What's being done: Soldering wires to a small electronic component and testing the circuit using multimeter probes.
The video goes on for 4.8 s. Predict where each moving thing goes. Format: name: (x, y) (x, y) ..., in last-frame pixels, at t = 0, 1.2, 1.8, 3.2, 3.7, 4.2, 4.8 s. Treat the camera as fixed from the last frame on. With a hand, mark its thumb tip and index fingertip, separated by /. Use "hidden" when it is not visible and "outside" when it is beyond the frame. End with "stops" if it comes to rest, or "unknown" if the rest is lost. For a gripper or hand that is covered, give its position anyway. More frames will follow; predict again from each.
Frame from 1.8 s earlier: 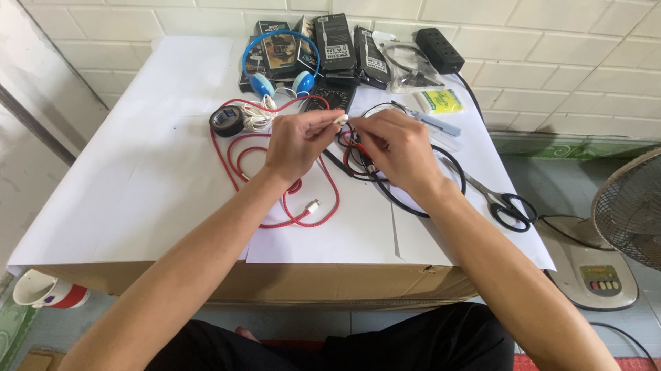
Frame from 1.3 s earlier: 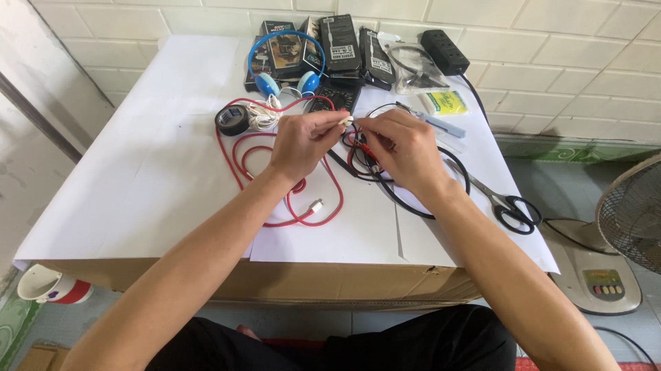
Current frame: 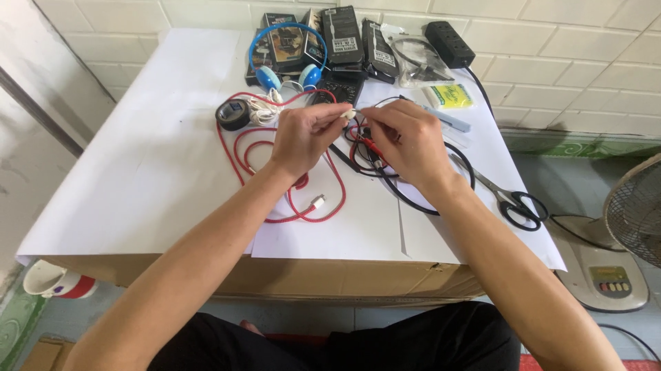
metal tweezers: (378, 126) (380, 123) (371, 140) (382, 122) (379, 128) (379, 126) (381, 122)
left hand: (346, 119)/(351, 104) (345, 118)/(349, 101) (352, 125)/(354, 98) (343, 112)/(354, 115) (347, 115)/(358, 120) (349, 118)/(355, 121) (347, 116)/(354, 116)
right hand: (370, 122)/(362, 116) (372, 118)/(367, 111) (358, 131)/(353, 124) (370, 115)/(365, 110) stops

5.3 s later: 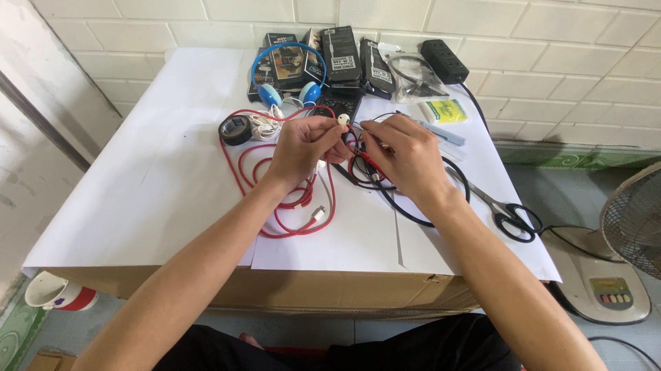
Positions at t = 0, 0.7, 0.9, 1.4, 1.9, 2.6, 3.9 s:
metal tweezers: (377, 141) (381, 139) (375, 148) (376, 152) (363, 156) (364, 153) (363, 149)
left hand: (344, 132)/(352, 129) (332, 121)/(353, 133) (340, 122)/(350, 146) (338, 122)/(342, 147) (339, 122)/(348, 141) (337, 122)/(343, 143) (335, 117)/(343, 142)
right hand: (364, 135)/(362, 127) (368, 134)/(365, 123) (359, 140)/(357, 132) (361, 142)/(358, 139) (354, 154)/(357, 157) (356, 147)/(361, 154) (355, 142)/(356, 146)

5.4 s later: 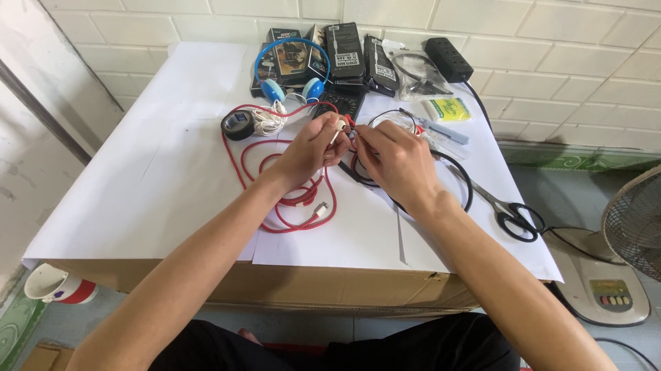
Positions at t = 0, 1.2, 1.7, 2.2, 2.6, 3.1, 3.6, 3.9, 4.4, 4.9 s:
white wired earbuds: (339, 127) (339, 127) (340, 127) (333, 121) (342, 124) (325, 105) (341, 123) (349, 127) (314, 102) (331, 109)
metal tweezers: (370, 147) (369, 148) (370, 148) (378, 139) (379, 137) (378, 140) (371, 126) (384, 135) (480, 119) (473, 133)
left hand: (335, 120)/(352, 134) (337, 119)/(353, 131) (337, 119)/(353, 132) (326, 116)/(346, 121) (340, 111)/(356, 150) (317, 95)/(345, 100) (338, 118)/(356, 110) (344, 122)/(359, 116) (307, 99)/(321, 97) (322, 123)/(332, 131)
right hand: (355, 138)/(357, 135) (356, 138)/(357, 136) (357, 138)/(357, 138) (363, 130)/(361, 124) (364, 131)/(359, 122) (363, 136)/(362, 131) (371, 128)/(370, 116) (369, 124)/(368, 123) (481, 119)/(479, 125) (472, 122)/(476, 126)

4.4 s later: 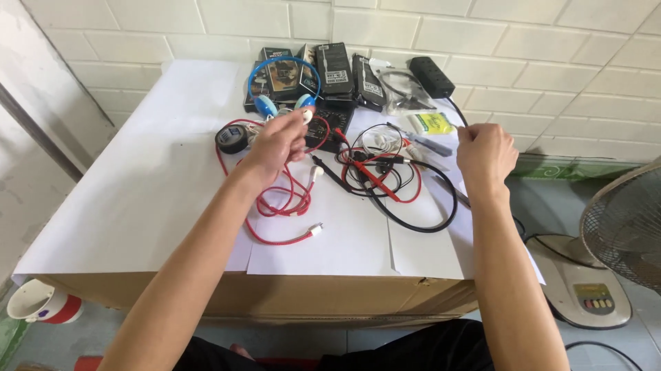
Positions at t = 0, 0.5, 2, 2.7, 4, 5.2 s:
white wired earbuds: (307, 117) (323, 124) (328, 115) (326, 122) (327, 122) (332, 119)
metal tweezers: (463, 132) (457, 145) (458, 154) stops
light blue handled utility knife: (431, 145) (431, 145) (359, 143) (361, 151) stops
left hand: (300, 115)/(314, 113) (315, 137)/(325, 144) (322, 124)/(338, 140) (318, 133)/(327, 142) (323, 133)/(331, 140) (323, 128)/(328, 133)
right hand: (464, 132)/(462, 138) (456, 135)/(460, 138) (360, 152)/(356, 134) (356, 156)/(349, 137) stops

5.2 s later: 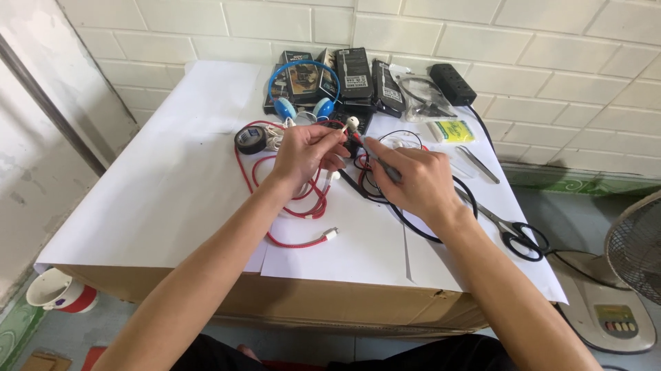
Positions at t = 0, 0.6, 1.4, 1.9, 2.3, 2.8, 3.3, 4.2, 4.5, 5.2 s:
right hand: (377, 163)/(369, 143) (377, 163)/(370, 143) (377, 162)/(371, 141) (382, 159)/(375, 138) (385, 157)/(379, 133) (386, 160)/(379, 136) (381, 160)/(373, 138) (377, 163)/(367, 139) (374, 166)/(364, 145) (379, 159)/(370, 138)

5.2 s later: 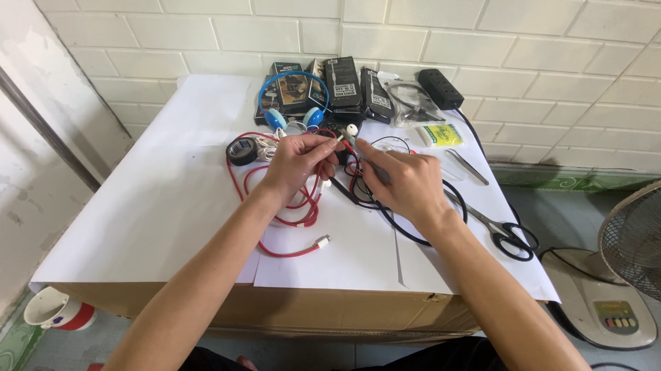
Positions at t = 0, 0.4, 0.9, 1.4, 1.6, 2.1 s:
white wired earbuds: (350, 131) (342, 126) (338, 125) (340, 130) (338, 120) (348, 128)
light blue handled utility knife: (370, 162) (359, 152) (375, 137) (363, 151) (381, 140) (377, 150)
right hand: (367, 165)/(358, 145) (368, 160)/(358, 143) (382, 152)/(375, 132) (368, 163)/(361, 145) (381, 152)/(375, 132) (373, 156)/(368, 134)

